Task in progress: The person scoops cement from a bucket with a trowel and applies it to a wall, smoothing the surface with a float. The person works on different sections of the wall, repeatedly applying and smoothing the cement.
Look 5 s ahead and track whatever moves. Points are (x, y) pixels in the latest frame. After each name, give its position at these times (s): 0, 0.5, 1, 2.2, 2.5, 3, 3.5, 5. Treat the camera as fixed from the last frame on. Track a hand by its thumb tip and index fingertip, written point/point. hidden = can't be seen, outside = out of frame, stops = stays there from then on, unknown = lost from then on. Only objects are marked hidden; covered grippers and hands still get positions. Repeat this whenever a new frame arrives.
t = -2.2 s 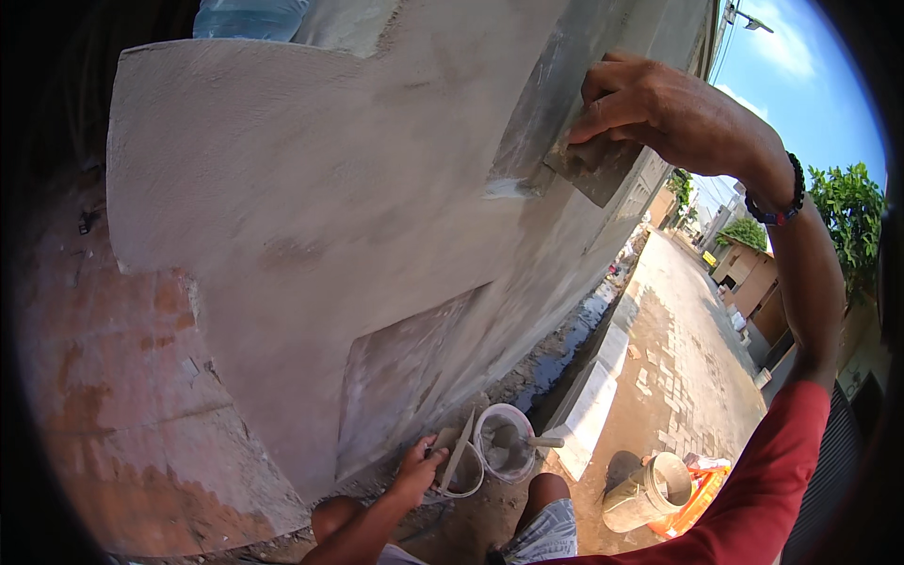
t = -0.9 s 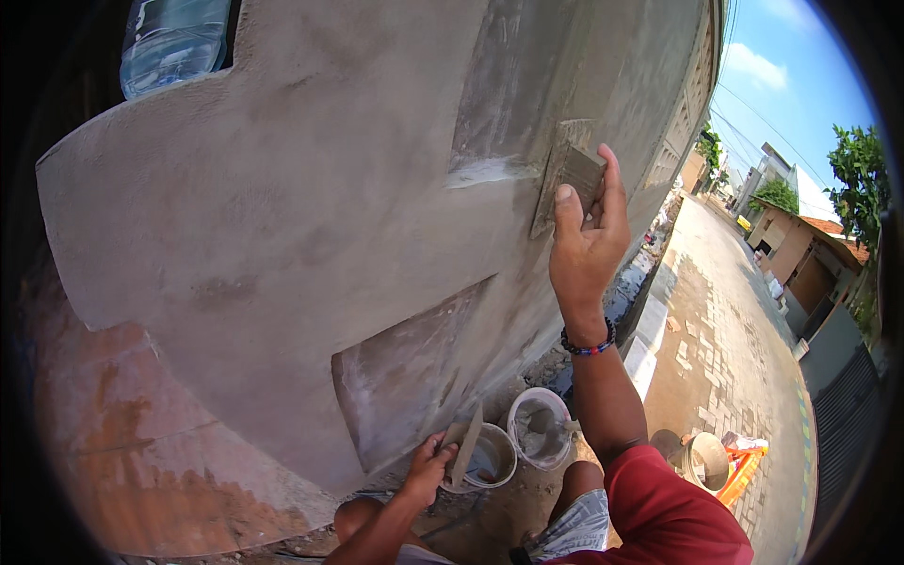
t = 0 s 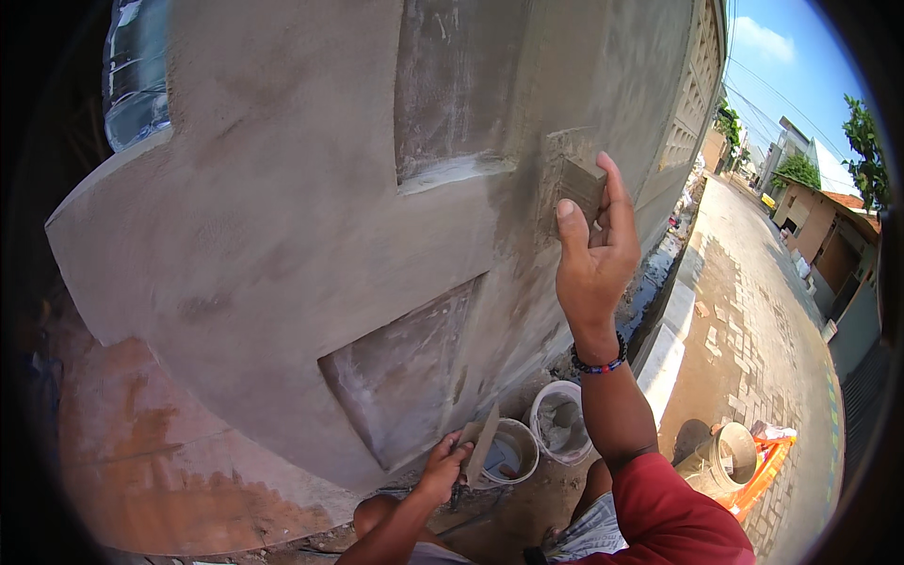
small square float with block handle: (573, 184) (504, 233) (484, 235) (526, 230) (509, 240) (541, 210) (518, 267) (550, 53)
long rectangular steel plastering trowel: (482, 444) (476, 445) (474, 445) (476, 440) (477, 441) (471, 438) (472, 439) (459, 439)
left hand: (468, 444)/(467, 433) (463, 444)/(463, 434) (459, 443)/(461, 434) (461, 440)/(461, 429) (461, 438)/(462, 428) (458, 438)/(460, 428) (460, 435)/(461, 425) (450, 436)/(447, 429)
right hand: (560, 215)/(594, 168) (511, 253)/(546, 202) (491, 273)/(515, 217) (529, 256)/(561, 205) (514, 268)/(542, 218) (549, 204)/(581, 161) (524, 264)/(553, 225) (560, 70)/(592, 29)

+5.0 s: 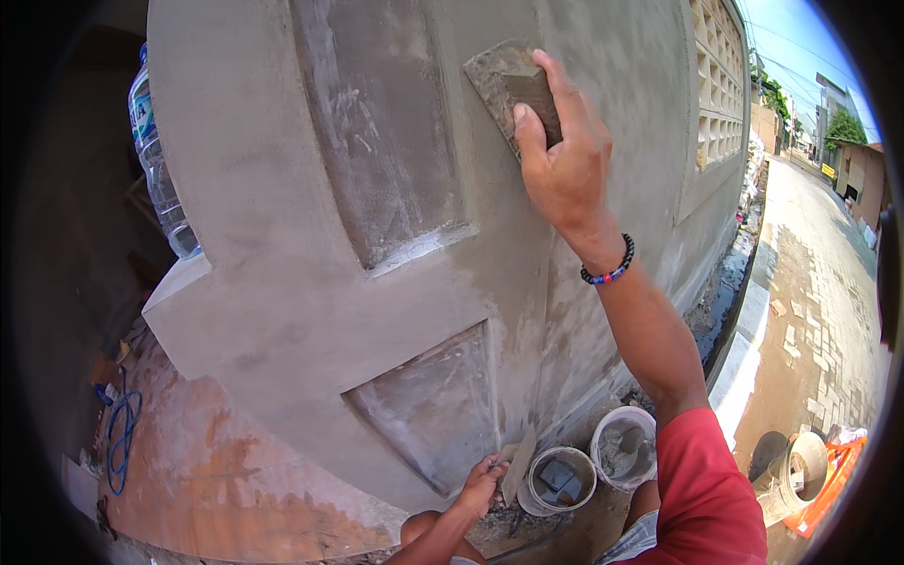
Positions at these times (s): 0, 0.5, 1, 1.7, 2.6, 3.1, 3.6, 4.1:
small square float with block handle: (514, 96) (530, 211) outside (528, 4) (563, 482) (549, 483) (585, 99) (536, 187)
long rectangular steel plastering trowel: (518, 465) (531, 455) (551, 447) (551, 453) (523, 490) (538, 484) (532, 469) (537, 453)
left hand: (508, 462)/(509, 455) (519, 453)/(522, 445) (538, 446)/(539, 438) (537, 451)/(539, 442) (508, 493)/(508, 482) (526, 485)/(525, 475) (520, 469)/(519, 463) (524, 456)/(525, 450)
right hand: (531, 109)/(546, 57) (540, 218)/(550, 169) outside outside (571, 484)/(564, 475) (557, 479)/(550, 470) (597, 103)/(604, 76) (544, 180)/(551, 137)

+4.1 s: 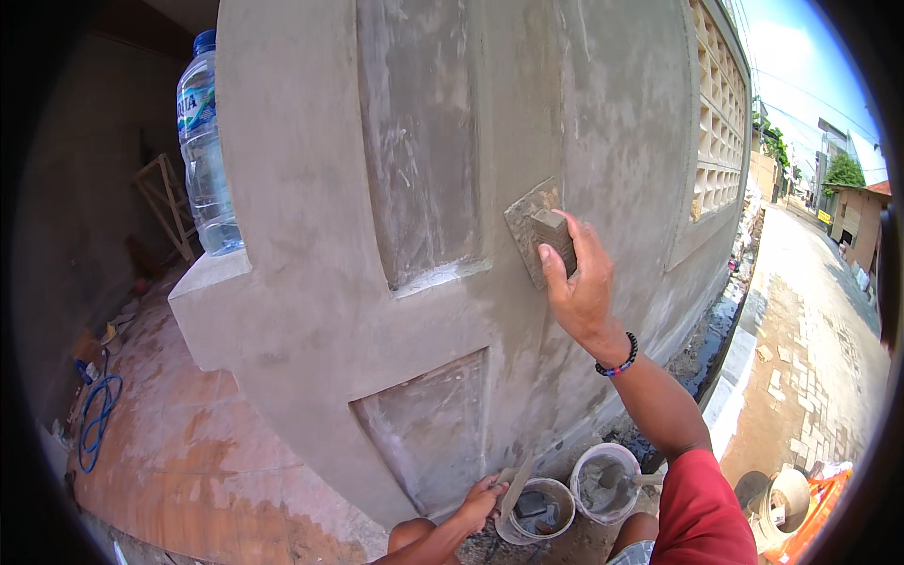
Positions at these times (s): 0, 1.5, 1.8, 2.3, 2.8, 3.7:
small square float with block handle: (542, 234) (561, 352) (530, 135) (565, 216) (565, 396) (558, 326)
long rectangular steel plastering trowel: (517, 482) (501, 493) (505, 491) (497, 496) (491, 496) (483, 499)
left hand: (505, 484)/(506, 478) (489, 489)/(489, 484) (491, 488)/(491, 482) (489, 492)/(486, 486) (477, 496)/(473, 490) (472, 493)/(472, 488)
right hand: (550, 229)/(560, 191) (558, 362)/(568, 333) (540, 157)/(552, 122) (570, 235)/(585, 201) (557, 406)/(567, 379) (574, 316)/(567, 288)

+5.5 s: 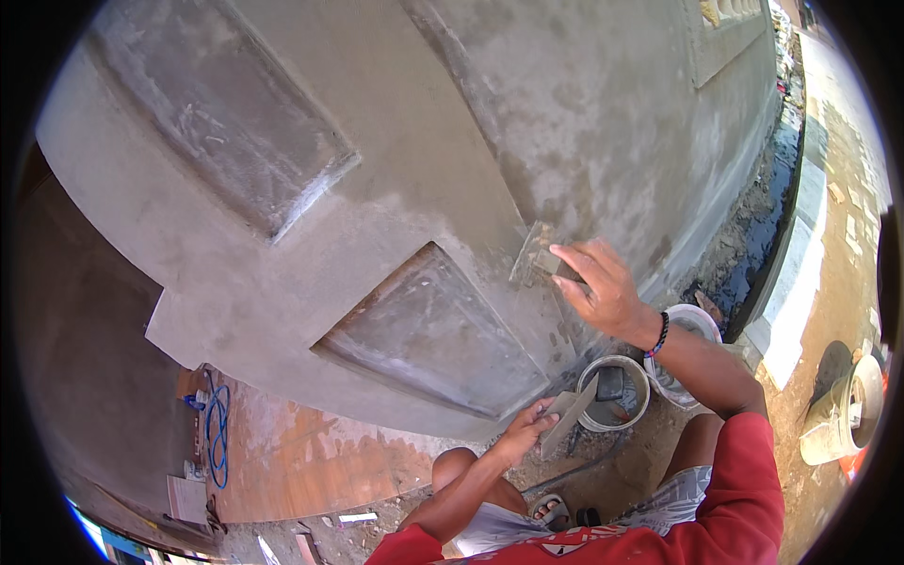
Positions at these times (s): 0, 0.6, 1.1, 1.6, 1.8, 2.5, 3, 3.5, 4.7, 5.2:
small square float with block handle: (541, 258) (571, 332) outside (514, 173) (584, 224) (406, 262) (376, 210) (354, 138) outside (412, 9)
long rectangular steel plastering trowel: (568, 415) (574, 440) (585, 433) (573, 514) (544, 539) outside outside outside (279, 541) outside
left hand: (556, 414)/(557, 400) (570, 445)/(575, 429) (566, 437)/(575, 413) (546, 523)/(557, 492) (520, 539)/(534, 511) outside/(395, 564) (291, 562)/(332, 533) (264, 558)/(312, 533) (224, 537)/(273, 511) (239, 563)/(295, 531)
right hand: (563, 272)/(550, 241) (588, 336)/(575, 312) outside (529, 177)/(518, 150) (587, 222)/(582, 196) (413, 253)/(460, 232) (377, 189)/(426, 176) (351, 121)/(404, 94) outside (426, 10)/outside

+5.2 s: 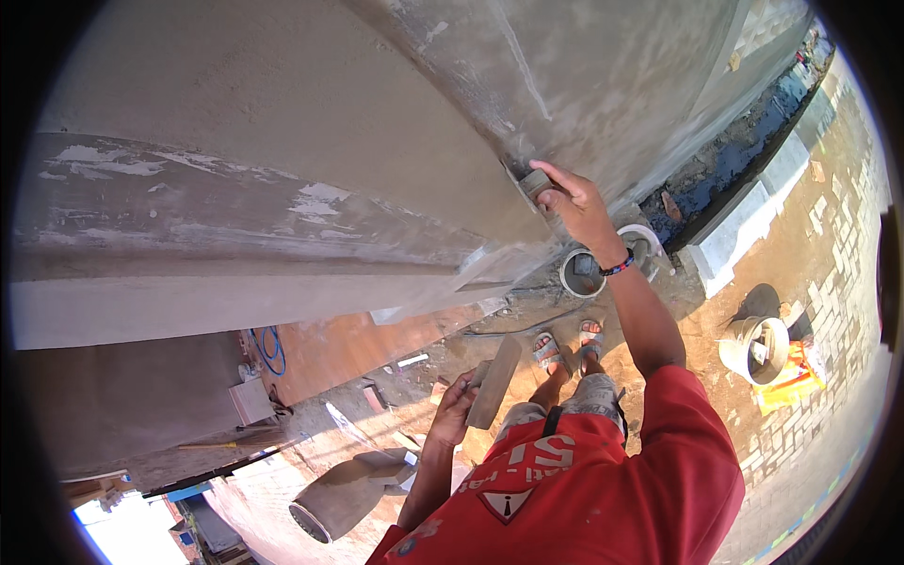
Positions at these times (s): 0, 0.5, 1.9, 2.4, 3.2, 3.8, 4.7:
small square float with block handle: (531, 186) (541, 204) (480, 155) (478, 94) (536, 212) (564, 269) (508, 236)
long rectangular steel plastering trowel: (494, 383) (492, 372) (471, 365) (466, 367) (461, 380) (468, 381) (500, 394)
left hand: (476, 391)/(481, 371) (474, 382)/(477, 363) (452, 374)/(456, 353) (446, 375)/(451, 356) (446, 388)/(452, 370) (453, 386)/(458, 369) (492, 403)/(493, 390)
right hand: (540, 199)/(531, 167) (545, 216)/(558, 188) (477, 172)/(481, 133) (477, 134)/(490, 87) (530, 213)/(547, 187) (566, 270)/(571, 243) (511, 228)/(501, 229)

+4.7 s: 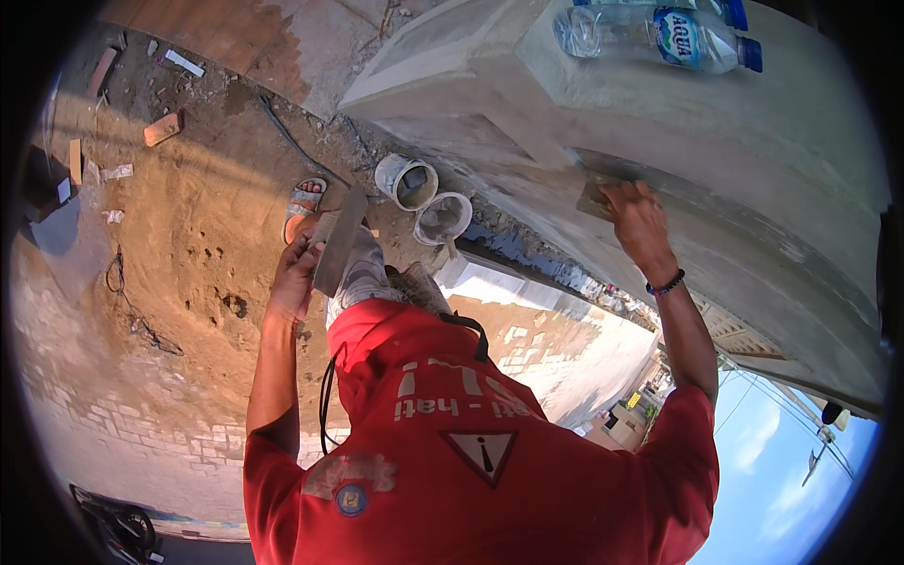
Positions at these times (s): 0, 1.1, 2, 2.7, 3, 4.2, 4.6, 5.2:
small square float with block handle: (600, 196) (758, 288) (666, 239) (605, 223) (560, 284) (447, 248) (424, 222) (415, 221)
long rectangular steel plastering trowel: (339, 242) (352, 220) (353, 213) (391, 216) (387, 223) (352, 205) (345, 189) (356, 190)
left hand: (322, 245)/(326, 225) (332, 221)/(341, 199) (331, 212)/(337, 186) (371, 217)/(377, 194) (365, 224)/(374, 205) (336, 215)/(346, 207) (328, 205)/(340, 198) (340, 202)/(352, 197)
right hand: (618, 207)/(606, 190) (781, 302)/(777, 273) (659, 232)/(668, 241) (598, 223)/(607, 226) (558, 291)/(572, 283) (454, 248)/(450, 243) (428, 223)/(426, 219) (421, 222)/(419, 219)

